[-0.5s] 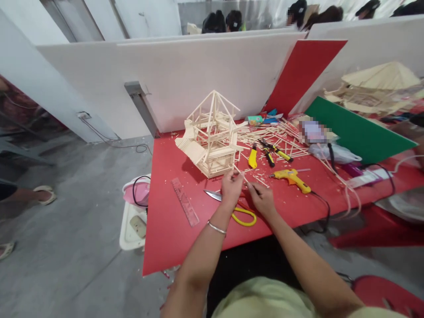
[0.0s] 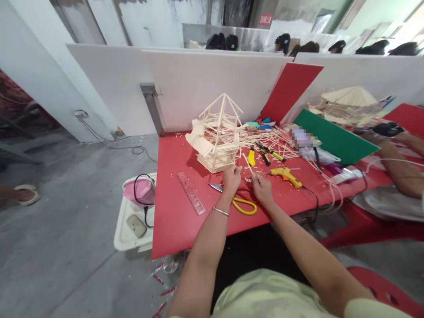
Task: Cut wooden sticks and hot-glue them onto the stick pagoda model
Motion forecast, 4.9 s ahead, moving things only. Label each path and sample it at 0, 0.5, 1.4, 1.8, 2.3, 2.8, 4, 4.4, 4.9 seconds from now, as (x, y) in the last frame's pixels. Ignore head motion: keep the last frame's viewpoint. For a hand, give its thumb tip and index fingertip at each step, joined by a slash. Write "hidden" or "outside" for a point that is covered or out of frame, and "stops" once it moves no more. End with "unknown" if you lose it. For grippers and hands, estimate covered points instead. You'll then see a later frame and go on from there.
wooden stick pagoda model: (217, 135) (217, 135) (217, 135) (217, 135) (217, 135) (217, 135) (217, 135) (225, 136) (237, 130)
thin wooden stick: (248, 165) (244, 172) (241, 175) (241, 158) (237, 156) (238, 159) (232, 161) (236, 160) (230, 167)
left hand: (241, 168)/(243, 175) (252, 169)/(248, 177) (237, 164)/(231, 166) (238, 156)/(237, 161) (239, 152)/(235, 157) (239, 152)/(237, 157) (185, 146)/(199, 147) (198, 149)/(216, 151) (224, 154)/(225, 160)
right hand: (253, 176)/(249, 181) (250, 180)/(244, 182) (252, 185)/(243, 181) (247, 168)/(241, 172) (241, 162)/(236, 169) (240, 163)/(237, 172) (238, 171)/(232, 176) (240, 172)/(234, 174) (233, 163)/(225, 169)

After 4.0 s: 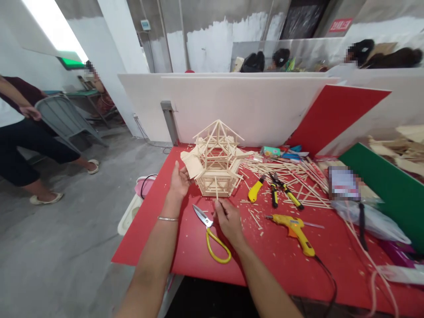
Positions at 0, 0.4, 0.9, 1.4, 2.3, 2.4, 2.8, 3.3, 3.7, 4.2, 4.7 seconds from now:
wooden stick pagoda model: (217, 161) (220, 160) (228, 159) stops
thin wooden stick: (217, 190) (219, 191) (209, 197) (207, 194) stops
left hand: (177, 162)/(192, 166) (185, 169)/(207, 174) (207, 181)/(209, 186) (211, 183)/(210, 188) stops
right hand: (217, 204)/(212, 207) (218, 207)/(214, 205) (208, 195)/(204, 197) (209, 188)/(205, 195) stops

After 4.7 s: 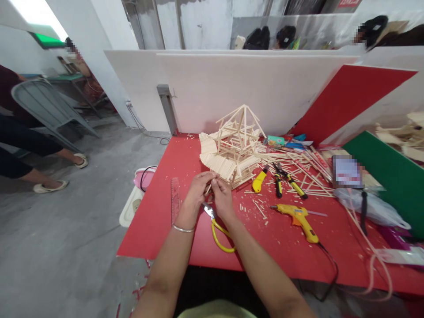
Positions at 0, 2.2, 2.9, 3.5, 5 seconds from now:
yellow and black snips: (284, 180) hidden (275, 221) (271, 220) (276, 235)
thin wooden stick: (212, 184) (249, 186) (251, 193) (249, 197) (248, 197)
left hand: (216, 175)/(216, 177) (252, 190)/(250, 192) (255, 196)/(252, 199) (255, 201)/(253, 205) (254, 200)/(253, 204)

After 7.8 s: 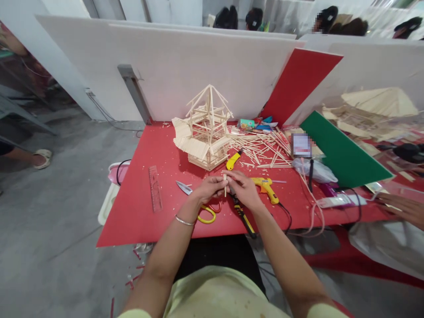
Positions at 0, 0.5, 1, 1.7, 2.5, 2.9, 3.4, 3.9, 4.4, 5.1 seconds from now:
yellow and black snips: (240, 210) (240, 210) (240, 210) (238, 203) (239, 194) (229, 197) (234, 201) stops
thin wooden stick: (225, 185) (224, 182) (222, 177) (218, 172) (221, 175) (192, 179) (183, 181) (181, 182) (184, 183) (186, 181)
left hand: (229, 181)/(229, 189) (228, 178)/(228, 182) (225, 174)/(226, 177) (223, 173)/(223, 173) (225, 176)/(224, 176) (199, 180)/(197, 177) (187, 181)/(187, 179) (188, 182)/(188, 183) (189, 182)/(190, 185) (189, 180)/(190, 180)
right hand: (230, 178)/(223, 172) (230, 180)/(230, 170) (226, 182)/(223, 181) (242, 220)/(249, 200) (236, 210)/(243, 186) (229, 208)/(234, 190) (208, 203)/(207, 186) (201, 199)/(206, 177) (202, 200)/(207, 180) (206, 198)/(212, 189)

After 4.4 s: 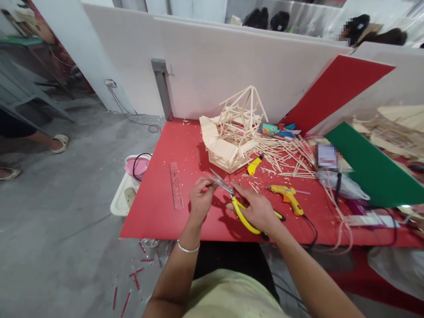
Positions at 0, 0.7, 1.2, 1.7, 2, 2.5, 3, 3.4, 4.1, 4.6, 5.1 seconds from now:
yellow and black snips: (273, 213) (273, 213) (273, 213) (273, 213) (273, 213) (273, 213) (273, 213) (273, 213) (279, 210) (240, 206) (233, 203)
scissors with yellow and red handles: (238, 202) (237, 204) (224, 203) stops
thin wooden stick: (211, 184) (211, 182) (216, 182) (234, 184) (225, 195) (208, 201) stops
left hand: (217, 184)/(218, 187) (216, 182)/(215, 181) (218, 182)/(213, 181) (236, 184)/(232, 181) (226, 198)/(227, 198) (210, 203)/(212, 209) (213, 203)/(214, 207) stops
right hand: (229, 204)/(232, 183) (231, 201)/(235, 192) (228, 198)/(230, 185) (243, 187)/(239, 183) (230, 196)/(227, 198) (211, 204)/(208, 203) (213, 202)/(211, 202) (225, 210)/(224, 197) (283, 222)/(266, 216) (251, 210)/(243, 189) (243, 209)/(235, 191)

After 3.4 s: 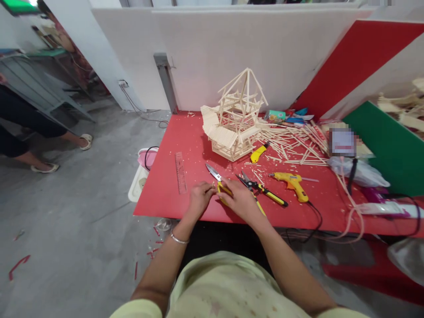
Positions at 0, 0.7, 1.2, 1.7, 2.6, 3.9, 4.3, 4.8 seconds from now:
yellow and black snips: (259, 190) (274, 191) (237, 188) (232, 187) (237, 189) (249, 196) (254, 205) (263, 187)
thin wooden stick: (214, 186) (214, 187) (214, 186) (212, 186) (219, 179) (225, 193) (229, 180) (219, 176)
left hand: (216, 188)/(218, 191) (217, 189)/(218, 192) (217, 190)/(219, 190) (216, 190)/(218, 190) (220, 182)/(222, 183) (233, 185)/(232, 190) (230, 180)/(229, 185) (225, 178)/(221, 178)
right hand: (224, 194)/(224, 182) (281, 205)/(266, 200) (251, 195)/(244, 175) (244, 195)/(236, 177) (242, 200)/(238, 184) (258, 210)/(247, 190) (259, 216)/(248, 209) (260, 194)/(272, 184)

